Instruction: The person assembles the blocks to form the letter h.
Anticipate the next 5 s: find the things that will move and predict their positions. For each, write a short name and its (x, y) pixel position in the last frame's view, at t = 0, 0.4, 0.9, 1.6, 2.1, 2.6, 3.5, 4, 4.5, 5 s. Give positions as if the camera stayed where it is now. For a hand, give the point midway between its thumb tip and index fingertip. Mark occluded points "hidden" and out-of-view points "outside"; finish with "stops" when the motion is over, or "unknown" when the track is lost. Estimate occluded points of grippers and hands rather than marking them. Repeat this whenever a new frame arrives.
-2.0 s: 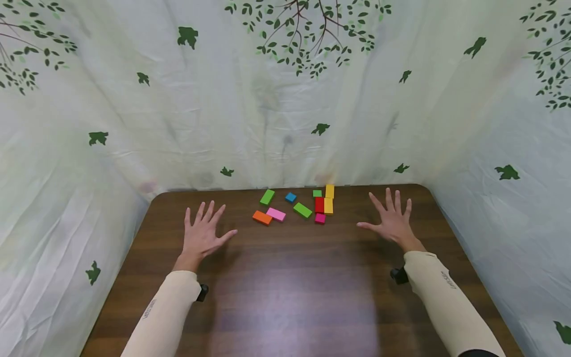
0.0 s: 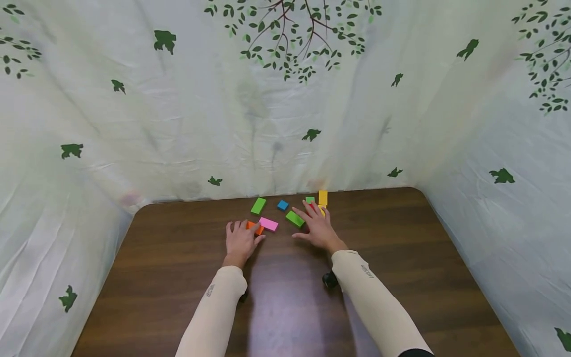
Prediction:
orange rectangular block: (255, 228) (255, 228) (255, 234) (251, 264) (246, 276) (245, 284) stops
left hand: (254, 229) (254, 231) (252, 239) (245, 262) (241, 274) (240, 282) stops
right hand: (284, 222) (283, 223) (279, 225) (270, 224) (260, 225) (255, 227) (254, 230) (256, 229) (258, 233) (257, 236)

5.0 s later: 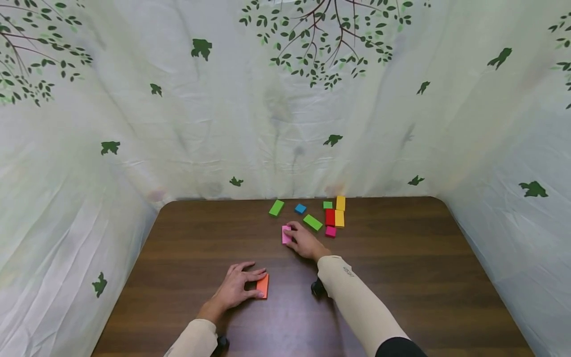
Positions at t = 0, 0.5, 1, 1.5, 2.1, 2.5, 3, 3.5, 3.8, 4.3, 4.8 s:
light pink rectangular block: (286, 235) (281, 241) (277, 250) (272, 256) (270, 261) stops
right hand: (276, 237) (272, 244) (268, 252) (264, 258) (263, 262) (263, 261) (261, 261) stops

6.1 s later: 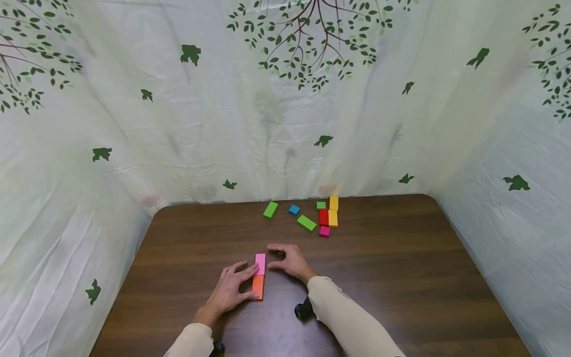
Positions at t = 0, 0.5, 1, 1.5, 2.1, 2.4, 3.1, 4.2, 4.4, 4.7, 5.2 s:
green rectangular block: (307, 222) (307, 222) (303, 224) (300, 225) (290, 231) (280, 235) (266, 239) (260, 245) stops
right hand: (259, 256) (284, 230) (294, 225) (292, 228) (282, 234) (272, 239) (259, 241) (253, 245) stops

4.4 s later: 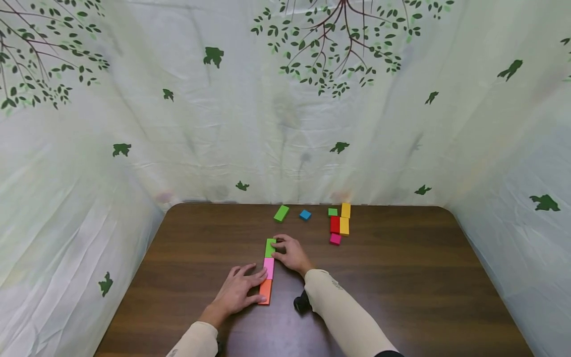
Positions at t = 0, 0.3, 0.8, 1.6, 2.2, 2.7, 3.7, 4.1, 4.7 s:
green rectangular block: (281, 213) (281, 213) (281, 213) (281, 213) (279, 213) (277, 220) (273, 230) stops
right hand: (263, 248) (263, 248) (263, 248) (273, 227) (270, 218) (268, 226) (266, 232) stops

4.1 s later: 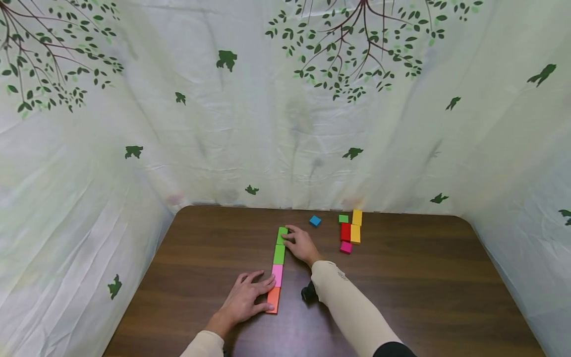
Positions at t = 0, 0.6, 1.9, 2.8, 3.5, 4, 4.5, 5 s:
red rectangular block: (345, 232) (345, 232) (345, 232) (345, 232) (345, 232) (338, 234) (333, 237) (331, 247)
right hand: (274, 238) (274, 238) (297, 236) (335, 233) (335, 235) (326, 238) (321, 244) (318, 255)

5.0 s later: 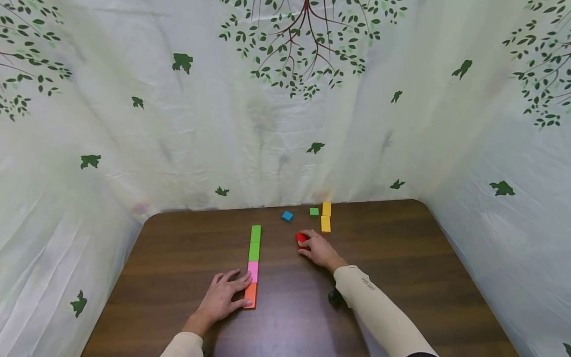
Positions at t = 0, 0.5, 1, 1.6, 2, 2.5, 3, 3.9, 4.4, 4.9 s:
red rectangular block: (302, 240) (301, 249) (301, 258) (300, 272) (301, 281) (300, 288) stops
right hand: (290, 248) (291, 256) (291, 265) (291, 278) (291, 284) (291, 291) (289, 293) (287, 294) (287, 294) (294, 279)

